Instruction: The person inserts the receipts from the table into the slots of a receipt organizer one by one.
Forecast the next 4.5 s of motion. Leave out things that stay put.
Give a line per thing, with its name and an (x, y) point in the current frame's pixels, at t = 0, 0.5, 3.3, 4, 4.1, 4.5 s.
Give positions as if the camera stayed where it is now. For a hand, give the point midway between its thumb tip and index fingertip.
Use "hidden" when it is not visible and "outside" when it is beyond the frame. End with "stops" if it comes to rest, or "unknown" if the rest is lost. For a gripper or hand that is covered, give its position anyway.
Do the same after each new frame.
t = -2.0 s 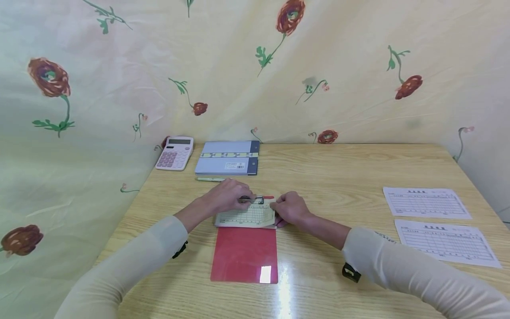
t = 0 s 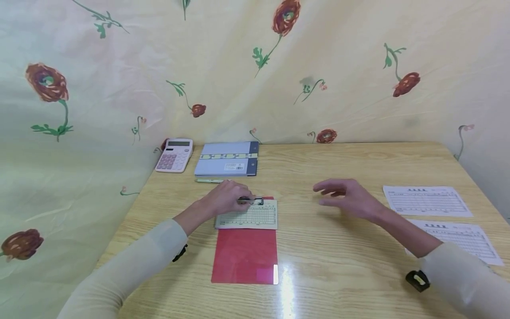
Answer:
white receipt: (428, 201) (428, 201) hidden (350, 192) (343, 196) (308, 215)
right hand: (325, 195) (383, 177) unknown

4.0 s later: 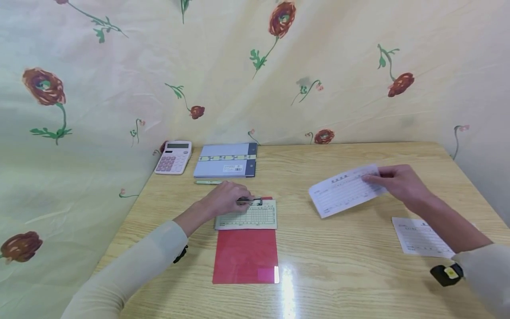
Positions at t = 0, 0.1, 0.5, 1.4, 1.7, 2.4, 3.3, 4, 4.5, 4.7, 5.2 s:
white receipt: (347, 191) (341, 194) (307, 214) (268, 228) (266, 231) (254, 223) (247, 219) (246, 216) stops
red clipboard: (246, 243) (246, 243) (246, 242) (237, 249) (234, 249) (246, 250) (246, 244) stops
right hand: (374, 174) (367, 178) (329, 194) (290, 209) (290, 211) (283, 209) (281, 211) (281, 209) (280, 209) (280, 209) (285, 204)

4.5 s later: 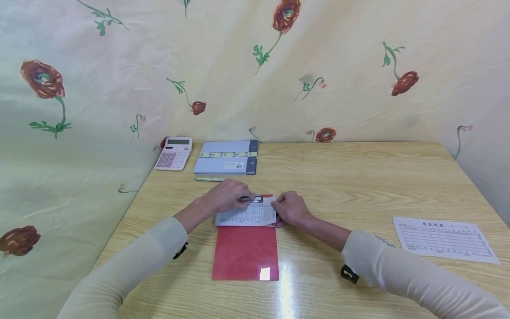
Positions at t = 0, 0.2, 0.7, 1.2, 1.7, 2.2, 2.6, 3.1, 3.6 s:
right hand: (281, 207) (281, 207) (286, 202) (281, 198) (277, 201) (279, 197) (279, 198) (279, 197) (291, 188)

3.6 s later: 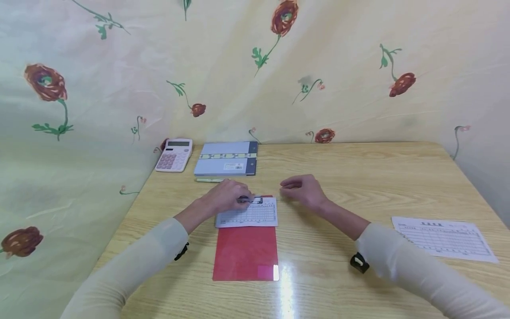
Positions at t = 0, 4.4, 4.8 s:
white receipt: (444, 239) hidden (364, 186)

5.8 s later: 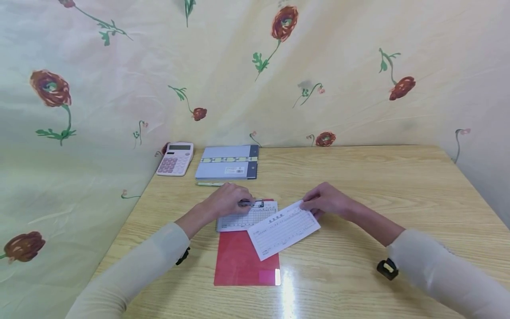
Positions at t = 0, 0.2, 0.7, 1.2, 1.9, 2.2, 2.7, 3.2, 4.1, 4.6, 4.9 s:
white receipt: (284, 229) (272, 231) (253, 229) (250, 225) (250, 226) (250, 224) (249, 220) (247, 219) stops
right hand: (309, 207) (298, 210) (282, 212) (280, 212) (280, 210) (281, 210) (281, 207) (281, 207) (281, 205) (280, 205) (285, 203)

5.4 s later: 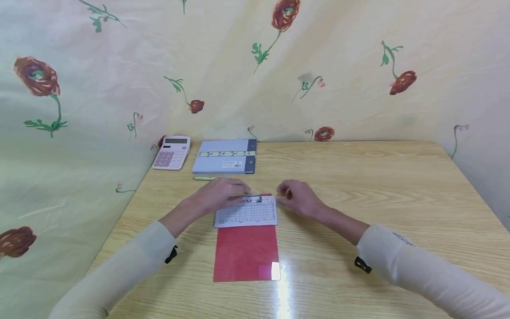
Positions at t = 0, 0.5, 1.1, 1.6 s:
left hand: (254, 198) (244, 211) (239, 223) (236, 217)
right hand: (286, 197) (281, 210) (278, 219) (274, 215)

